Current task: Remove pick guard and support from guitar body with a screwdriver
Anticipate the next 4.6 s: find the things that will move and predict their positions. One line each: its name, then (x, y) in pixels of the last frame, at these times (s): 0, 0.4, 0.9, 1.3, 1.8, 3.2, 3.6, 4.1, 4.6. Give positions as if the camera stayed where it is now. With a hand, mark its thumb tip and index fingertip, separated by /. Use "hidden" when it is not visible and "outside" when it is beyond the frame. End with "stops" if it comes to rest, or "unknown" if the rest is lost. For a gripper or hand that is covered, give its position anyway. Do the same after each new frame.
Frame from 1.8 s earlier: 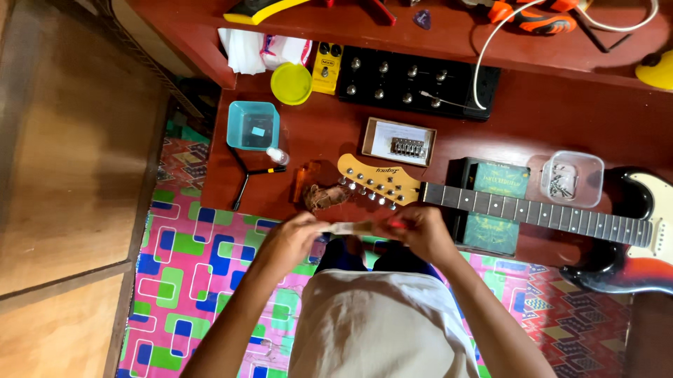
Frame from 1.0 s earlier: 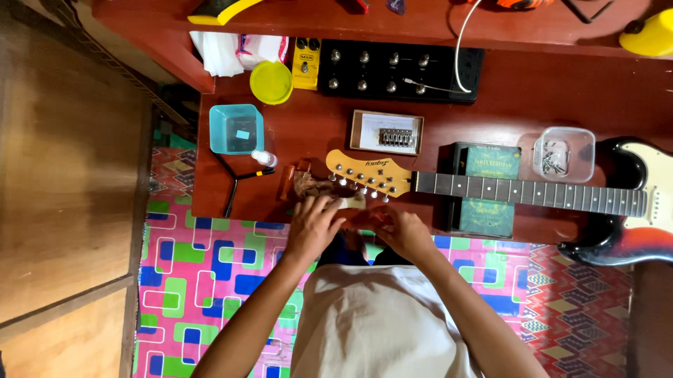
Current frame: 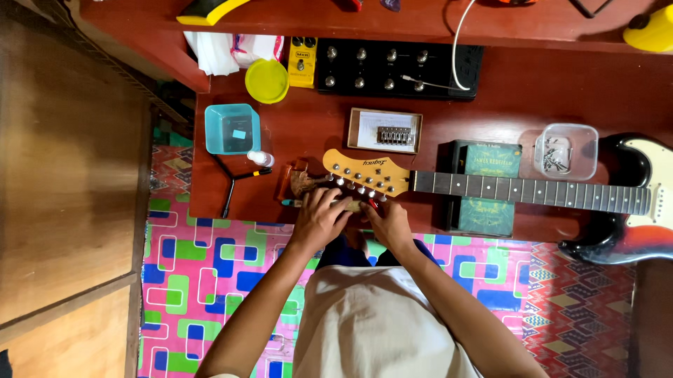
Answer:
small paintbrush with teal-tipped handle: (332, 205) (344, 224) (358, 225) (360, 229) (370, 222) (365, 231) (366, 227) (356, 226) (359, 225)
red-handled screwdriver: (374, 205) (383, 219) (375, 236) (382, 231) (391, 233) (384, 242) (388, 238) (378, 231) (384, 226)
left hand: (349, 211)/(348, 201) (359, 224)/(361, 214) (356, 204)/(349, 192) (344, 198)/(363, 217) (365, 209)/(368, 185) (369, 227)/(368, 218) (343, 190)/(343, 190) (344, 211)/(353, 196) (342, 207)/(340, 199)
right hand: (360, 206)/(367, 213) (360, 224)/(363, 222) (356, 245)/(364, 243) (363, 235)/(372, 250) (377, 240)/(379, 249) (378, 248)/(379, 244) (379, 248)/(380, 245) (366, 236)/(370, 250) (366, 236)/(374, 233)

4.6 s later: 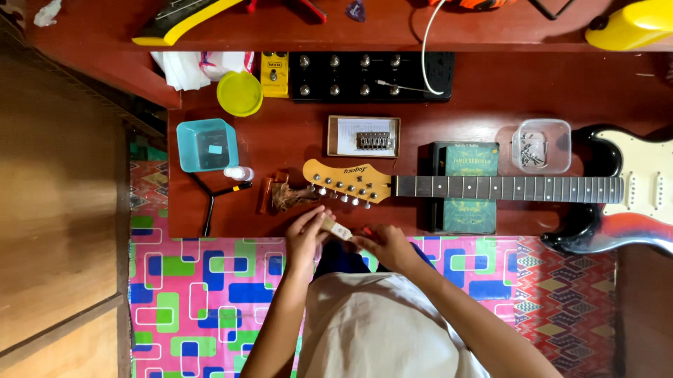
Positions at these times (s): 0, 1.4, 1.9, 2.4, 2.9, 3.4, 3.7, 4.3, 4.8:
small paintbrush with teal-tipped handle: (342, 232) (347, 212) stops
red-handled screwdriver: (367, 231) outside outside outside outside outside outside outside outside
left hand: (324, 214)/(322, 206) (637, 228)/(646, 206) (621, 229)/(625, 212) (619, 214)/(623, 207) (623, 214)/(627, 214) (630, 216)/(634, 214) (631, 216)/(635, 215) (620, 216)/(630, 214) (624, 217)/(630, 215)
right hand: (350, 242)/(358, 239) outside outside outside (670, 211)/outside outside/(670, 202) outside/(670, 202) outside/(672, 206) outside

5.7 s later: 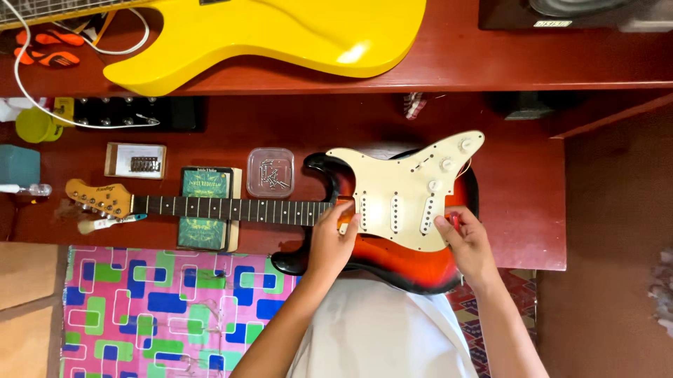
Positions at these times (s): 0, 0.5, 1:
cream pickguard with pickups and knobs: (401, 196) (354, 201) (349, 208)
left hand: (359, 215)/(354, 202) (288, 193)/(363, 189) (317, 217)/(330, 217)
right hand: (444, 218)/(442, 214) (408, 255)/(386, 242) (408, 219)/(413, 200)

